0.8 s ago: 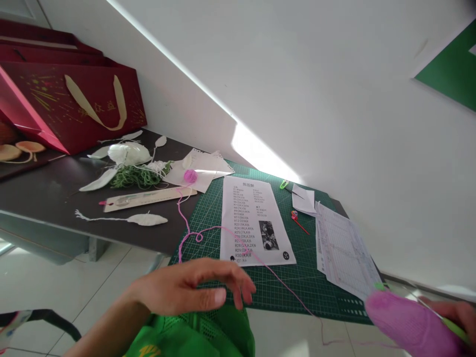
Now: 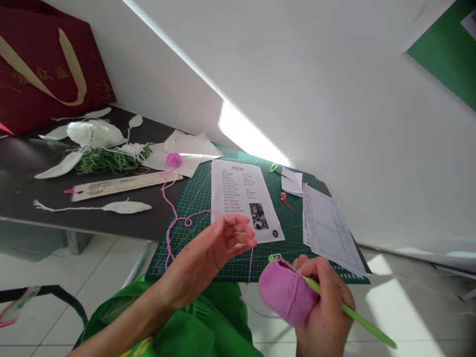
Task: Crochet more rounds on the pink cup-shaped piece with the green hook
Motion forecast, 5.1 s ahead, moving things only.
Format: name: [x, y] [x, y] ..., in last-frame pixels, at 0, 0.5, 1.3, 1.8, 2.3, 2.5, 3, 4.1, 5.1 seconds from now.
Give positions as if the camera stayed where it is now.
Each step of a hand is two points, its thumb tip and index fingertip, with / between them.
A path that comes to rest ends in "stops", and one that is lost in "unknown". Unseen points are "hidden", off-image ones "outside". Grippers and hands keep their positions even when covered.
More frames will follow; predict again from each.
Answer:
pink cup-shaped crochet piece: [287, 293] [292, 282] [280, 286] [265, 294] [269, 298] [268, 303] [260, 296] [267, 306] [271, 316]
green crochet hook: [341, 306] [341, 318] [332, 319] [315, 322] [314, 336] [307, 339] [291, 340] [320, 339] outside
left hand: [221, 219]/[245, 221] [244, 242]/[251, 271] [257, 277]/[261, 290] [259, 258]/[265, 246] [275, 285]/[279, 254] [277, 293]/[280, 258] [269, 281]/[267, 246] [271, 293]/[277, 261] unknown
right hand: [319, 264]/[302, 289] [339, 275]/[312, 280] [313, 271]/[292, 282] [290, 273]/[273, 291] [293, 284]/[273, 290] [296, 298]/[271, 293] [275, 286]/[264, 291] [292, 290]/[273, 296] [301, 321]/[284, 332]

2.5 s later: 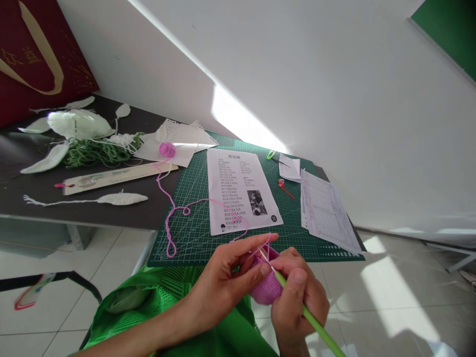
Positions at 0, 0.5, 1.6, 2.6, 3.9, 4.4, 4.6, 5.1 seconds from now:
pink cup-shaped crochet piece: [266, 281] [258, 274] [265, 283] [268, 291] [271, 284] [278, 296] [276, 295] [258, 242]
green crochet hook: [303, 309] [289, 311] [315, 308] [333, 329] [320, 325] [324, 325] [321, 316] [297, 272]
left hand: [274, 270]/[278, 239] [266, 260]/[264, 228] [268, 270]/[275, 242] unknown
right hand: [293, 274]/[269, 271] [273, 264]/[262, 270] [289, 267]/[271, 273] [298, 293]/[281, 304] [299, 293]/[284, 290] [305, 288]/[287, 295] [297, 280]/[287, 294] [272, 224]/[273, 251]

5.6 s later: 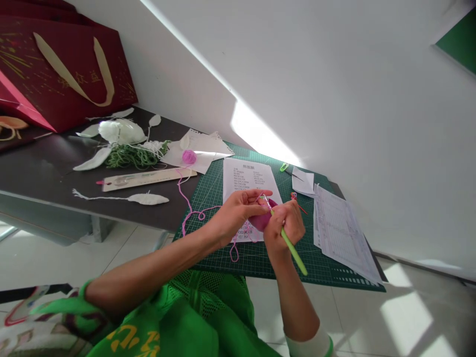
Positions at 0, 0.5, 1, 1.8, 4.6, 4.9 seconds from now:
green crochet hook: [287, 241] [294, 223] [305, 227] [285, 235] [287, 213] [284, 210]
pink yarn strand: [205, 210] [189, 206] [190, 200] stops
left hand: [274, 210]/[275, 194] [267, 202]/[274, 195] [264, 205]/[275, 198] [266, 206]/[277, 196] [265, 198]/[272, 193] [267, 200]/[273, 193]
right hand: [280, 209]/[271, 220] [282, 198]/[275, 214] [287, 202]/[282, 222] [278, 207]/[271, 218] [273, 191]/[264, 209] [269, 190]/[262, 207]

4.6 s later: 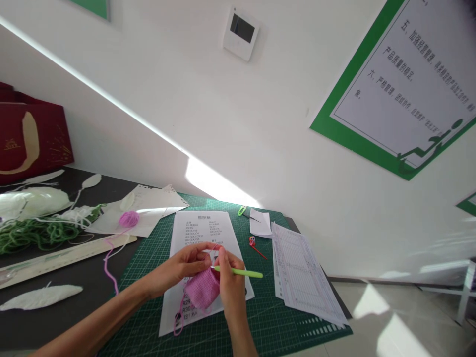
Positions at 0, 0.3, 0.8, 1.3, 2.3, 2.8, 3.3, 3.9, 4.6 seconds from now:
green crochet hook: [238, 272] [236, 269] [234, 274] [233, 276] [234, 279] [234, 279] [232, 296] [233, 291] [237, 292]
pink yarn strand: [116, 286] [113, 290] [110, 293] [108, 296] [107, 297] [107, 295] [105, 296] [107, 296] [109, 293]
left hand: [213, 260]/[223, 250] [214, 262]/[224, 250] [211, 266]/[222, 248] [212, 267]/[222, 246] [210, 274]/[222, 248] [207, 275]/[221, 248] [209, 275]/[222, 250] [208, 274]/[222, 241] [211, 266]/[220, 235]
right hand: [222, 249]/[216, 272] [218, 249]/[214, 270] [225, 250]/[217, 270] [225, 250]/[217, 269] [225, 253]/[217, 272] [224, 254]/[216, 273] [221, 262]/[219, 277] [221, 264]/[211, 273] [226, 261]/[216, 274]

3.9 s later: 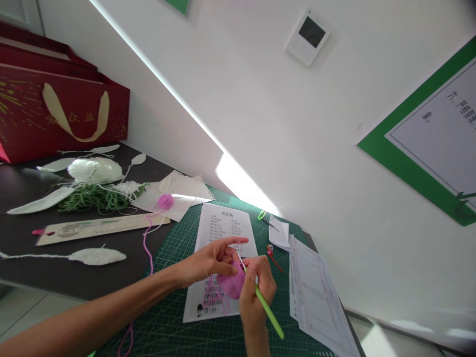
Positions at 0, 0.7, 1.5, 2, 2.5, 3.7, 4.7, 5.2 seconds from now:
pink cup-shaped crochet piece: [231, 282] [233, 278] [235, 280] [237, 281] [236, 281] [238, 259] [240, 272] [240, 278]
green crochet hook: [262, 298] [265, 300] [274, 295] [281, 292] [282, 290] [250, 293] [282, 303] [274, 301]
pink yarn strand: [152, 269] [152, 267] [157, 265] [160, 263] [160, 263] [167, 269] [167, 265] [168, 264]
left hand: [240, 274]/[251, 243] [242, 267]/[250, 237] [241, 272]/[252, 245] [242, 271]/[253, 245] [242, 270]/[252, 246] [246, 255]/[246, 229] [247, 261]/[251, 239] [247, 267]/[254, 245]
right hand: [251, 267]/[240, 273] [256, 266]/[244, 275] [260, 265]/[248, 279] [262, 265]/[246, 277] [262, 265]/[247, 275] [248, 258]/[241, 265] [263, 272]/[257, 287] [260, 267]/[252, 278]

